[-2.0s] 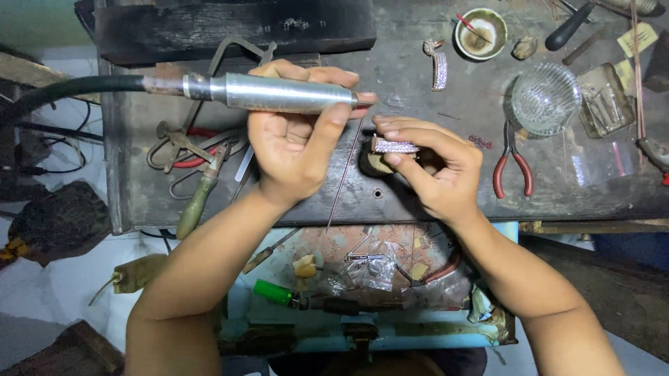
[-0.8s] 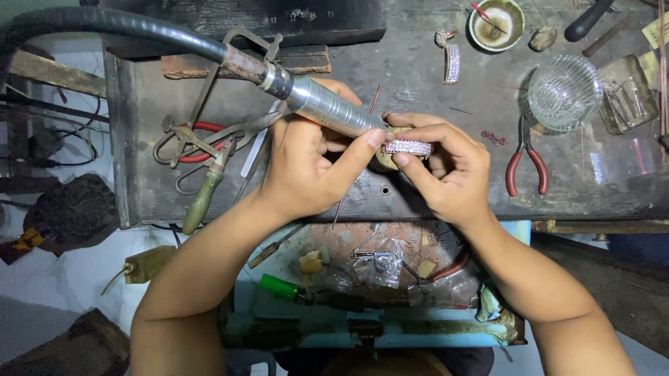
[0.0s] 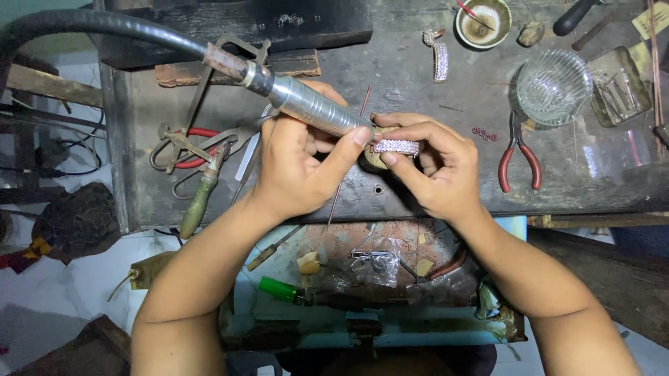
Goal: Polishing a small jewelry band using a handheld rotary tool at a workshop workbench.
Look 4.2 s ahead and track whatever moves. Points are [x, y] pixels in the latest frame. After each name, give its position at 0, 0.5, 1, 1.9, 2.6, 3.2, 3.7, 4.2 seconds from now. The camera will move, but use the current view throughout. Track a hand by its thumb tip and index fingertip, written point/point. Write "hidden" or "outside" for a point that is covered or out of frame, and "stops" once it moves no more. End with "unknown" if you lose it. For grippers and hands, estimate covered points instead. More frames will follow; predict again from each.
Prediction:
silver rotary tool handpiece with black flexible shaft: [309, 107] [312, 107] [383, 116] [305, 107] [306, 117] [332, 147] [296, 130] [304, 140]
left hand: [363, 134]/[349, 113] [366, 136]/[353, 117] [399, 146]/[379, 130] [356, 136]/[356, 126] [362, 135]/[355, 128] [379, 150]/[367, 139] [348, 139]/[340, 128] [365, 146]/[350, 134]

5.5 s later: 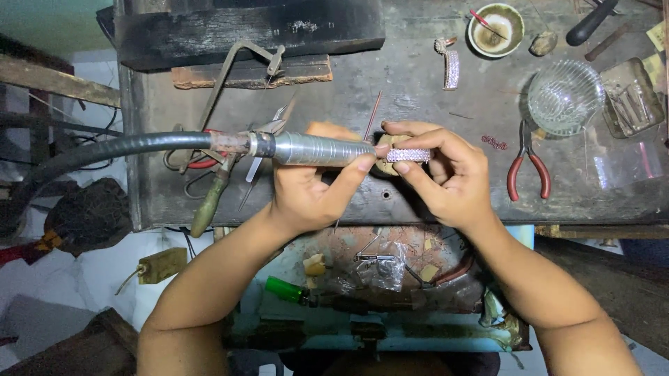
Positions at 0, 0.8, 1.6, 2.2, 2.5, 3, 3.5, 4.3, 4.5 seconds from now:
silver rotary tool handpiece with black flexible shaft: [317, 150] [255, 112] [279, 117] [279, 118] [275, 117] [268, 116] [266, 114] stops
curved gem-studded jewelry band: [409, 155] [398, 154] [423, 182] [420, 178] [427, 172] [583, 52] [521, 76] [422, 114] [417, 133]
left hand: [372, 157]/[360, 145] [314, 120]/[319, 122] [331, 127]/[334, 126] [332, 128]/[332, 124] [331, 129]/[331, 127] [324, 123]/[324, 120] [320, 122]/[321, 121] [319, 118]/[317, 114] [320, 117]/[318, 113]
right hand: [396, 159]/[400, 148] [391, 159]/[393, 145] [412, 192]/[418, 165] [408, 189]/[414, 163] [406, 168]/[414, 161] [567, 67]/[592, 36] outside [425, 143]/[430, 120] [420, 146]/[428, 120]

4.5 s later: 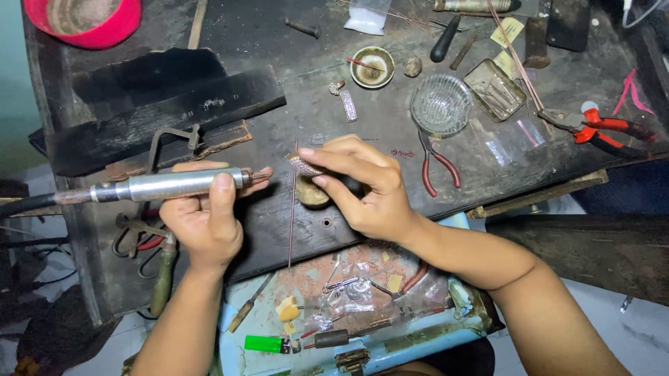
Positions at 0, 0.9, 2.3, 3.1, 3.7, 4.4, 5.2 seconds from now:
silver rotary tool handpiece with black flexible shaft: [177, 185] [189, 191] [221, 197] [220, 178] [256, 186] [226, 185] [242, 188]
curved gem-studded jewelry band: [306, 167] [304, 188] [307, 187] stops
left hand: [228, 175]/[230, 171] [235, 179]/[233, 172] [269, 187]/[263, 183] [270, 180]/[269, 179] [292, 184]/[280, 189] [271, 187]/[267, 186] [283, 189]/[273, 193]
right hand: [315, 176]/[308, 155] [293, 200]/[301, 176] [301, 195]/[302, 183] [299, 198]/[297, 185] [307, 198]/[304, 187] stops

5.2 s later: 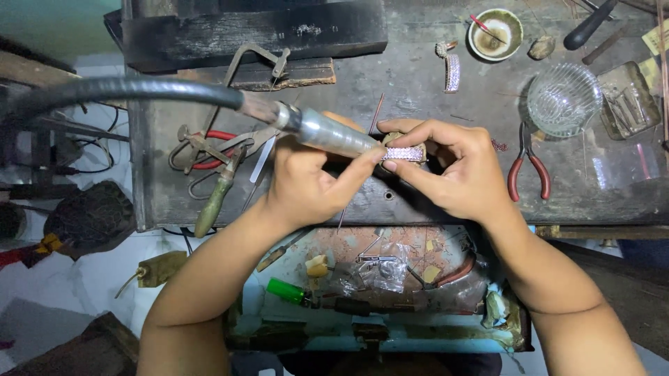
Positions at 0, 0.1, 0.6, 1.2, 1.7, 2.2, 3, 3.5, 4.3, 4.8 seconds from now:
silver rotary tool handpiece with black flexible shaft: [334, 135] [346, 140] [339, 132] [325, 129] [330, 139] [324, 146] [313, 126] [319, 129] [317, 134] [316, 137]
left hand: [380, 149]/[366, 149] [387, 153]/[372, 152] [380, 148]/[368, 150] [371, 143]/[364, 145] [379, 149]/[364, 148] [382, 154]/[369, 153] [369, 135]/[367, 141] [384, 134]/[364, 146] [370, 147]/[360, 144] [373, 148]/[363, 146]

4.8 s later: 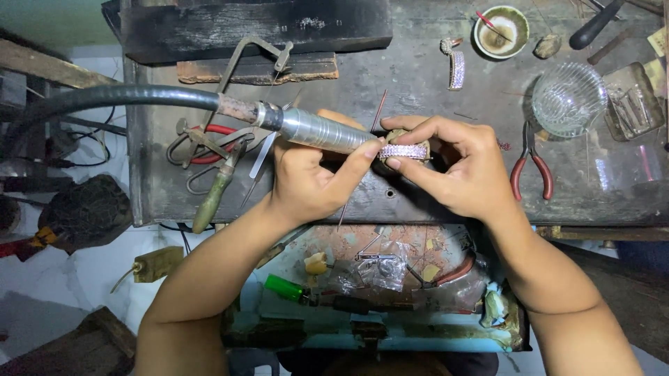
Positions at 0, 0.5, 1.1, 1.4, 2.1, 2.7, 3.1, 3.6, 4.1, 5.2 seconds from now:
silver rotary tool handpiece with black flexible shaft: [319, 132] [349, 141] [323, 114] [324, 119] [366, 132] [332, 124] [334, 125] [353, 150] [330, 133] [322, 125]
left hand: [377, 144]/[367, 142] [394, 152]/[379, 149] [379, 133]/[371, 139] [376, 135]/[369, 146] [396, 149]/[383, 150] [378, 140]/[371, 146] [379, 146]/[369, 148] [396, 158]/[381, 155] [382, 145]/[369, 147] [374, 142]/[369, 144]

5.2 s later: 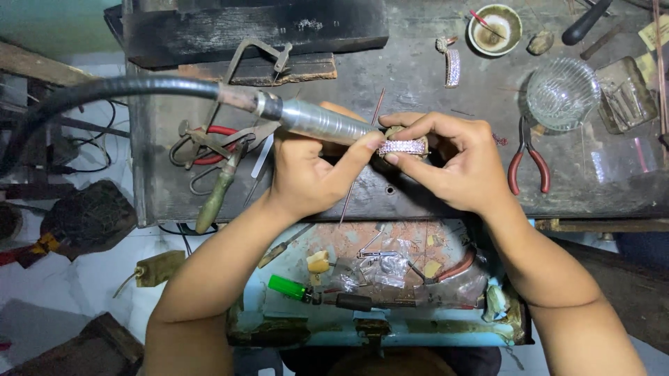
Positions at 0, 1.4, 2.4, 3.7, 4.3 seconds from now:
silver rotary tool handpiece with black flexible shaft: [321, 122] [334, 132] [277, 162] [305, 142] [305, 142]
left hand: [372, 137]/[368, 139] [388, 139]/[375, 138] [309, 152]/[309, 128] [340, 171]/[350, 152] [338, 169]/[346, 147]

